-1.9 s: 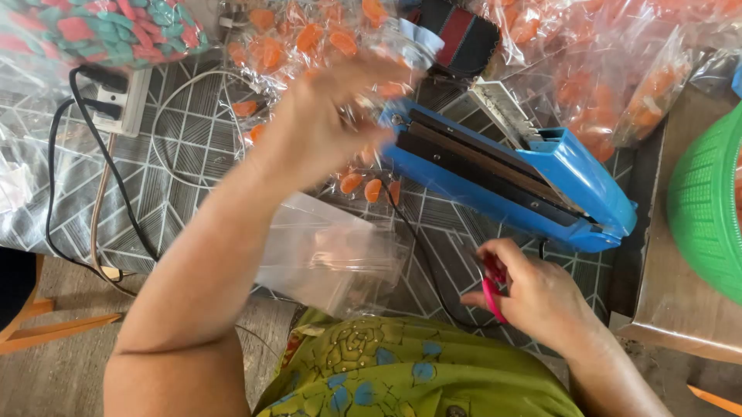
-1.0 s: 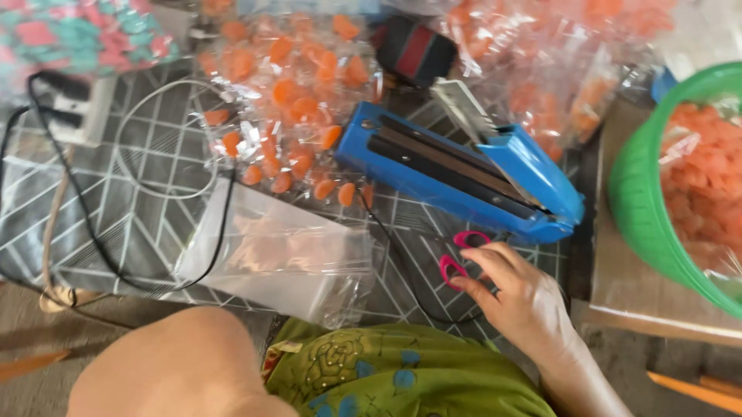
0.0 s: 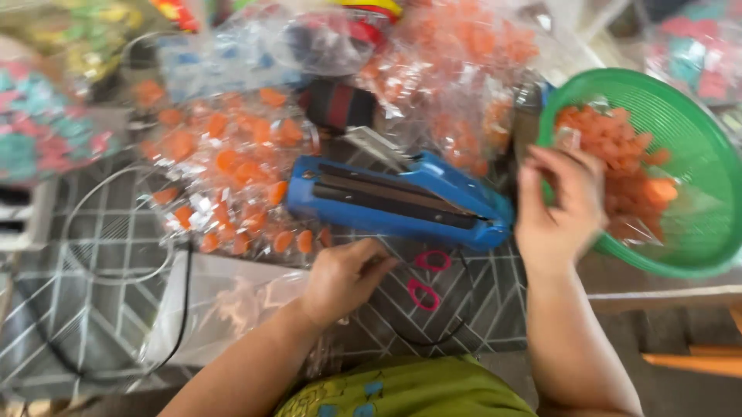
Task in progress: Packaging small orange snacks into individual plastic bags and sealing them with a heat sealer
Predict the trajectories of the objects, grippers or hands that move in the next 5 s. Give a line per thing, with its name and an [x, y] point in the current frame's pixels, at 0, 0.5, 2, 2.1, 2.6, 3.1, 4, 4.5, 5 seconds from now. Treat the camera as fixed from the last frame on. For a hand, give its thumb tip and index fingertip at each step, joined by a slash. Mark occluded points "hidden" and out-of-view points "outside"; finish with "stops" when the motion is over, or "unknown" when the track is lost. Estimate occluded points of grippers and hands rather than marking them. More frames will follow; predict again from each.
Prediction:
narrow clear plastic bag: hidden hidden hidden hidden [291, 310] [296, 308] [459, 301] [433, 268] [419, 255]
left hand: [391, 262]/[383, 257] [354, 250]/[346, 245] [293, 320]/[273, 275] [292, 317]/[285, 280] [288, 321]/[283, 313] [295, 290]/[288, 283] [459, 283]/[456, 291] [446, 257]/[441, 264] [433, 239]/[446, 234]
right hand: [527, 165]/[528, 154] [371, 285]/[365, 281] [367, 262]/[364, 259] [367, 258]/[363, 254] [362, 266]/[358, 262] [368, 276]/[367, 255] [502, 295]/[519, 285] [627, 176]/[632, 167] [633, 156]/[625, 141]

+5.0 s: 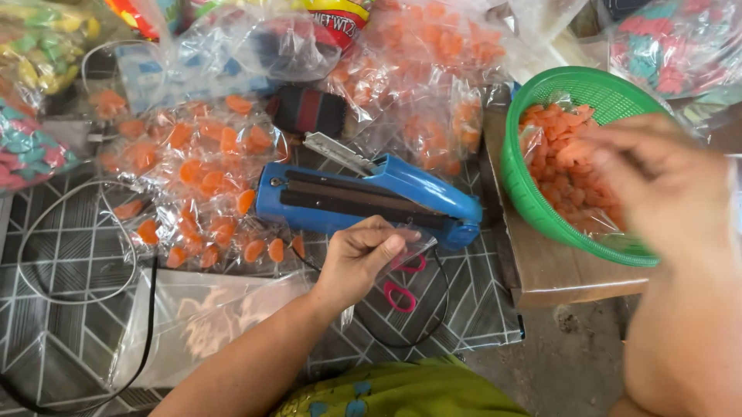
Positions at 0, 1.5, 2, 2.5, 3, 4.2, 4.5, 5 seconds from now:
narrow clear plastic bag: [388, 257] [394, 258] [411, 254] [419, 267] [404, 290] [399, 255] [400, 263] [401, 261]
orange gummy slice: [575, 152] hidden [407, 261] [450, 287] [458, 344] [455, 229] [434, 232] [429, 222]
left hand: [401, 240]/[414, 235] [400, 256]/[394, 233] [416, 277]/[407, 231] [423, 273]/[425, 252] [402, 275]/[416, 269] [398, 245]/[408, 249] [404, 249]/[407, 250] [400, 250]/[421, 249]
right hand: [589, 151]/[581, 137] [406, 266]/[406, 240] [424, 256]/[424, 252] [451, 243]/[450, 233] [458, 346]/[467, 317] [460, 234]/[468, 222] [439, 231]/[439, 225] [435, 222]/[435, 216]

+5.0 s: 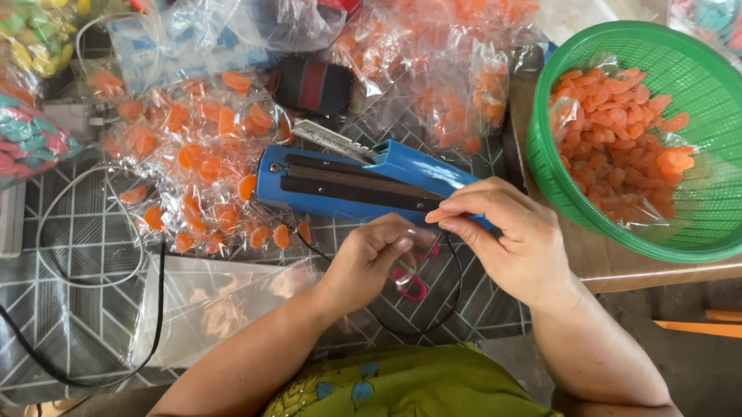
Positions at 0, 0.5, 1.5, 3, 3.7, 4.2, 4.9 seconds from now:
narrow clear plastic bag: [408, 253] [409, 258] [408, 262] [347, 235] [380, 223] [380, 223] [379, 229]
orange gummy slice: [436, 215] [427, 234] [414, 242] hidden [396, 200] stops
left hand: [407, 240]/[429, 240] [413, 244]/[433, 225] [412, 250]/[425, 212] [364, 249]/[355, 231] [382, 204]/[386, 209] [380, 201]/[385, 212] [391, 210]/[396, 223]
right hand: [442, 217]/[441, 211] [429, 233]/[427, 227] [416, 248]/[414, 235] [441, 130]/[399, 78] [378, 134]/[364, 45] [349, 144]/[336, 77] [337, 143]/[337, 96]

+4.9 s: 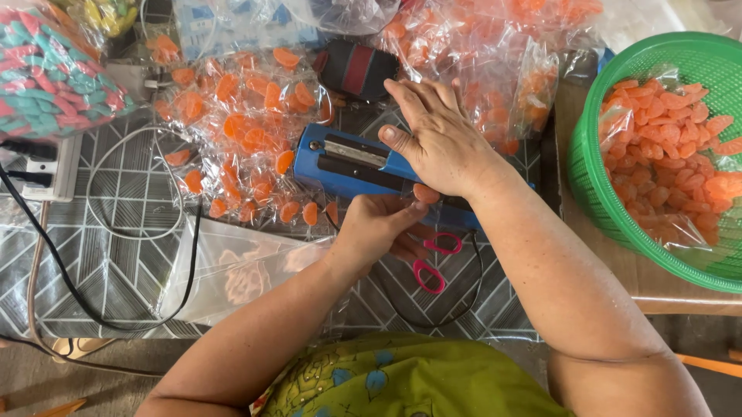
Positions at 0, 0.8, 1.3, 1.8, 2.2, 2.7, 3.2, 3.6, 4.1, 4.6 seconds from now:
narrow clear plastic bag: [410, 220] [411, 217] [412, 209] [413, 211] [421, 210] [420, 209] [421, 207] [425, 205] [417, 214] [415, 216]
orange gummy slice: [425, 193] [425, 193] [427, 195] [430, 194] [433, 196] [430, 196] [431, 197] [434, 196] [423, 207] [422, 211]
blue heat sealer: [403, 171] [404, 172] [400, 178] [403, 174] [426, 175] [426, 175] [426, 175] [426, 175] [417, 174] [411, 173]
left hand: [426, 203]/[428, 217] [434, 201]/[428, 213] [428, 193]/[424, 209] [430, 192]/[424, 211] [436, 192]/[433, 209] [431, 191]/[431, 210] [431, 193]/[434, 212] [423, 194]/[419, 225] [410, 205]/[429, 215] [415, 212]/[419, 237]
right hand: [382, 130]/[386, 83] [384, 124]/[387, 93] [380, 127]/[395, 90] [379, 125]/[398, 96] [447, 110]/[436, 74] [459, 226]/[442, 181] [461, 226]/[441, 183] [516, 202]/[501, 183] [436, 115]/[432, 64] [404, 120]/[415, 96]

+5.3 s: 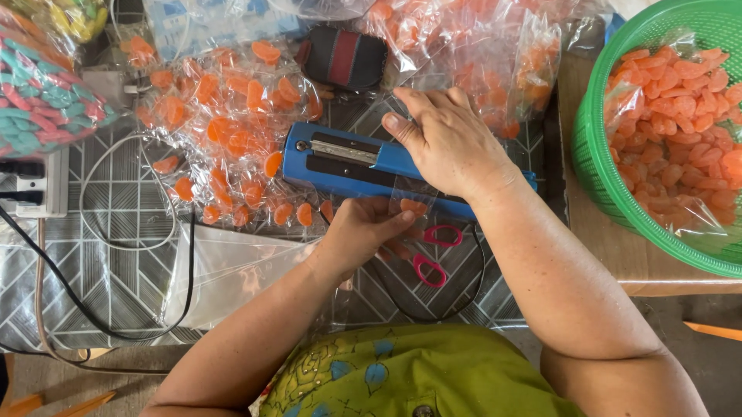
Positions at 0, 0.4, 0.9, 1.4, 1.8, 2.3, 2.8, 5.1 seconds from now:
narrow clear plastic bag: [408, 213] [409, 212] [407, 214] [410, 214] [420, 209] [426, 211] [432, 215] [432, 215]
orange gummy slice: [413, 207] [413, 206] [410, 209] [413, 208] [426, 194] [433, 195] stops
left hand: [417, 214]/[415, 222] [418, 213]/[416, 222] [412, 213]/[418, 217] [410, 205]/[425, 209] [423, 192]/[438, 197] [430, 194]/[445, 199] [423, 213]/[405, 231] [545, 144]/[522, 120]
right hand: [388, 115]/[399, 95] [384, 116]/[401, 96] [395, 110]/[407, 81] [462, 112]/[454, 73] [400, 117]/[404, 74] [390, 115]/[402, 79] [388, 118]/[402, 87] unknown

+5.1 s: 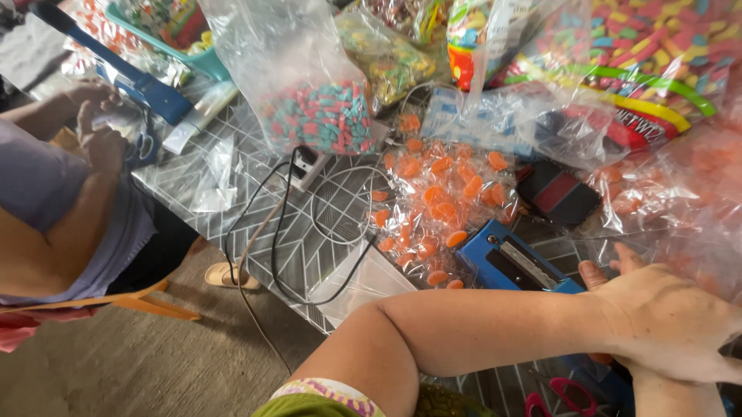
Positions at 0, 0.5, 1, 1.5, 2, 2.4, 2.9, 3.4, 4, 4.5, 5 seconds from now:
narrow clear plastic bag: [585, 361] [585, 361] [590, 342] [589, 357] [584, 349] [590, 350] [598, 356] [619, 366] [572, 361] stops
orange gummy slice: [595, 350] [595, 350] [597, 341] [602, 351] [591, 344] [597, 348] [606, 351] [625, 356] [584, 360] stops
blue heat sealer: [551, 290] [585, 314] [585, 314] [585, 314] [585, 314] [585, 314] [585, 314] [585, 314] [575, 310] [569, 308] [567, 306]
left hand: outside/[721, 335] [551, 385]/[557, 381] [542, 333]/[533, 349] [564, 338]/[559, 356] [579, 334]/[575, 357] [583, 342]/[576, 360] [572, 342]/[571, 359] [592, 344]/[555, 358] [559, 348]/[560, 369] [559, 346]/[552, 373] [569, 357]/[569, 362]

